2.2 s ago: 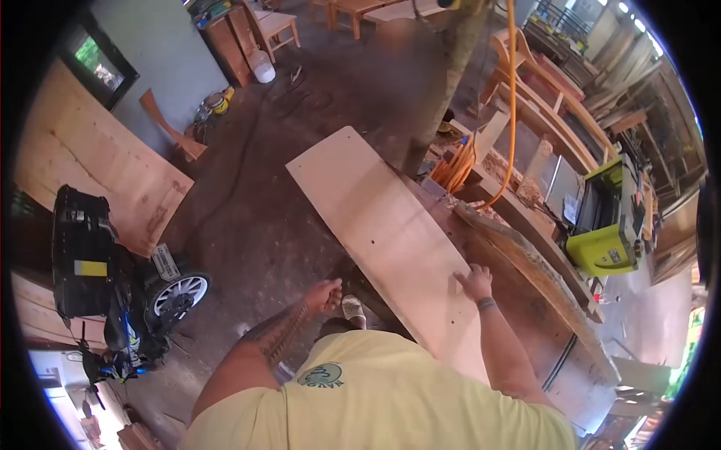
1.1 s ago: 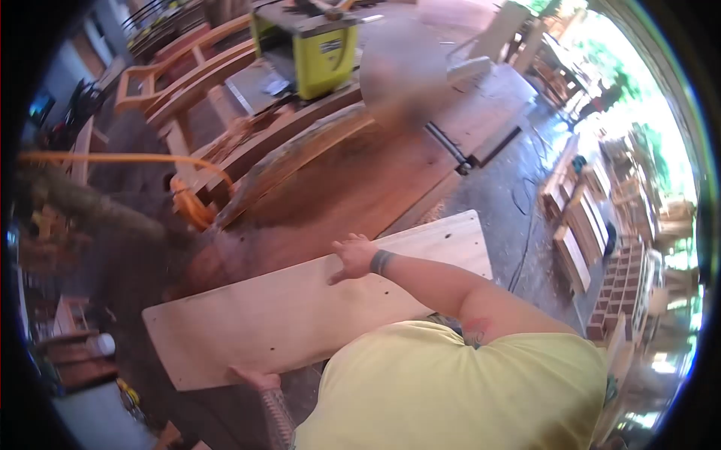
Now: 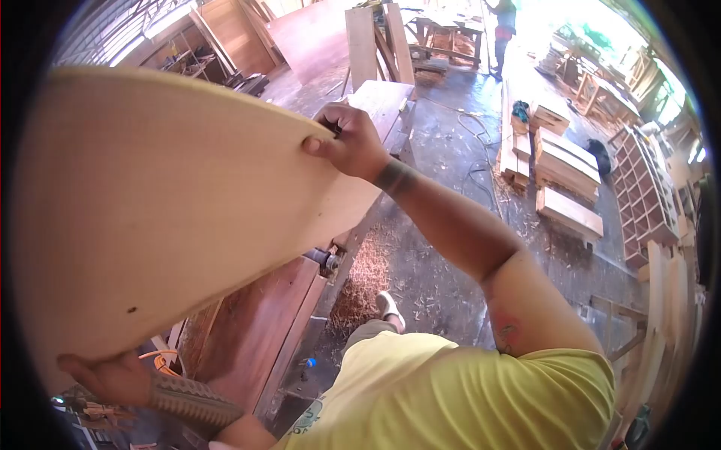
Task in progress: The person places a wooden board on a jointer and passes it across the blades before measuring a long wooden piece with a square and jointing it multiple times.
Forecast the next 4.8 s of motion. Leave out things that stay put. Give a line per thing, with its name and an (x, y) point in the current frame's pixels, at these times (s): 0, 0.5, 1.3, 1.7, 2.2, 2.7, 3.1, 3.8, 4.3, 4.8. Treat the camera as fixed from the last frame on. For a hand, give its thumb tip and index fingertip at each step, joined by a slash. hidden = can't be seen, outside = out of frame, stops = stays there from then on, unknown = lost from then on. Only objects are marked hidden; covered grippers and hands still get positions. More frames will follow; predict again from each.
long light wooden board: (180, 208) (264, 53) (359, 10) outside (380, 14) (378, 79) (376, 99) (363, 113) stops
left hand: (64, 363)/(61, 324) (152, 37)/(112, 31) (338, 2)/outside outside (389, 31)/(378, 20) (405, 77)/(390, 68) (402, 88)/(381, 86) (373, 86)/(361, 96) (366, 98)/(354, 106) (359, 101)/(352, 112)
right hand: (295, 150)/(321, 137) (316, 49)/(311, 62) outside outside outside (409, 49)/(399, 53) (408, 70)/(403, 76) (389, 68)/(388, 74) (394, 76)/(377, 72) (390, 83)/(373, 90)

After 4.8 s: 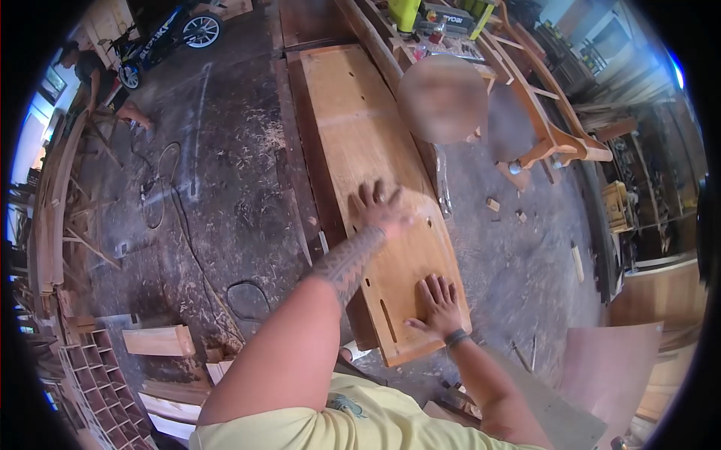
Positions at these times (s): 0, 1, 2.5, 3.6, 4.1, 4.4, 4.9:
long light wooden board: (377, 186) hidden hidden hidden (366, 151) (364, 148) (362, 142)

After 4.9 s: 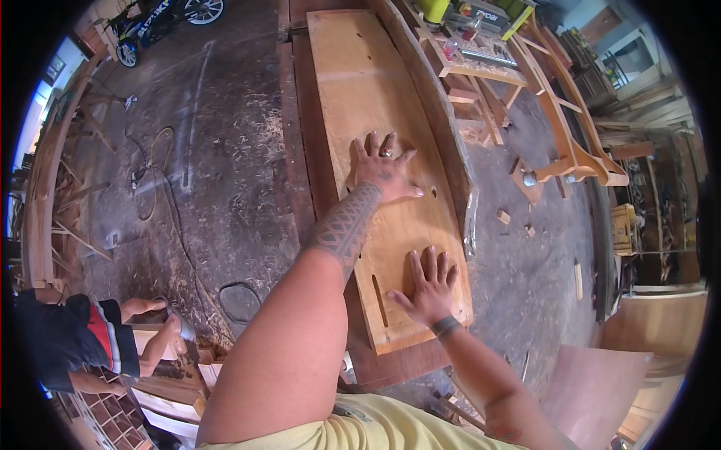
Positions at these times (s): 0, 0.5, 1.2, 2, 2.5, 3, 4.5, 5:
long light wooden board: (381, 161) (380, 156) (376, 142) (370, 121) (376, 115) (377, 105) hidden (359, 79)
left hand: (418, 195)/(411, 148) (416, 186)/(408, 141) (412, 171)/(405, 128) (406, 152)/(400, 112) unknown

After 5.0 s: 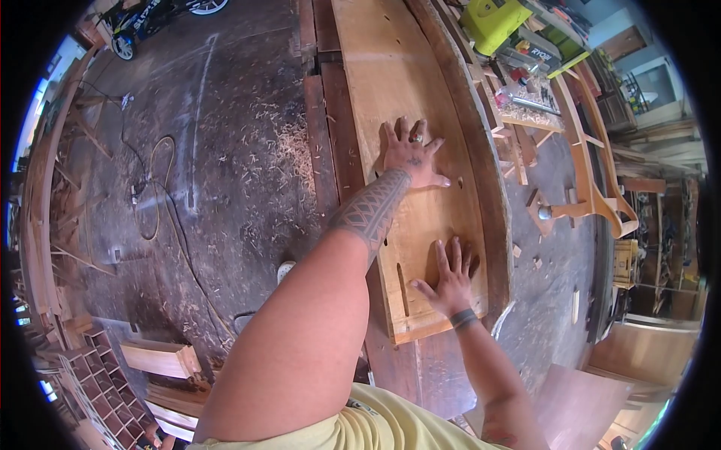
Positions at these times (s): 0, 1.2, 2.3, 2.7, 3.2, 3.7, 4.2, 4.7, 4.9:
long light wooden board: (411, 151) (404, 125) (393, 96) (403, 101) (407, 104) (404, 94) (401, 83) (397, 75) (396, 74)
right hand: (412, 283)/(441, 242) (409, 254)/(437, 212) (404, 225)/(432, 188) (408, 217)/(433, 180) unknown

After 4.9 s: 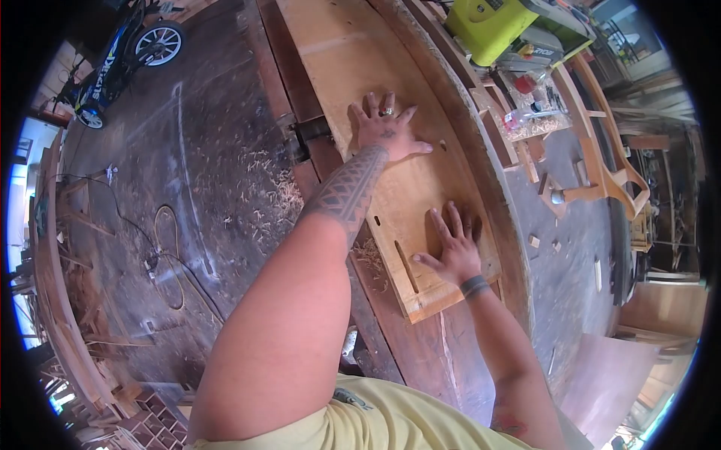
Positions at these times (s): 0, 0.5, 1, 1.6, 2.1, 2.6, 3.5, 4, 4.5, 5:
long light wooden board: (388, 133) (385, 127) (386, 124) (387, 119) (404, 125) (408, 135) (393, 125) (382, 106) (365, 73) (357, 67)

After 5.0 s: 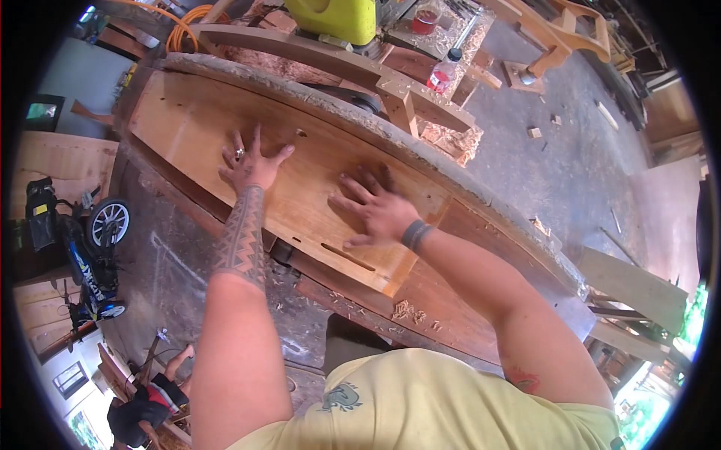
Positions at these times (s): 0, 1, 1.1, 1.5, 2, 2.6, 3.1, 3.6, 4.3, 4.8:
long light wooden board: (276, 175) (261, 164) (258, 163) (249, 160) (246, 155) (237, 149) (220, 145) (212, 139) (193, 133) (163, 174)
right hand: (345, 245)/(333, 195) (325, 233)/(312, 183) (322, 231)/(309, 181) (313, 225)/(300, 177) unknown

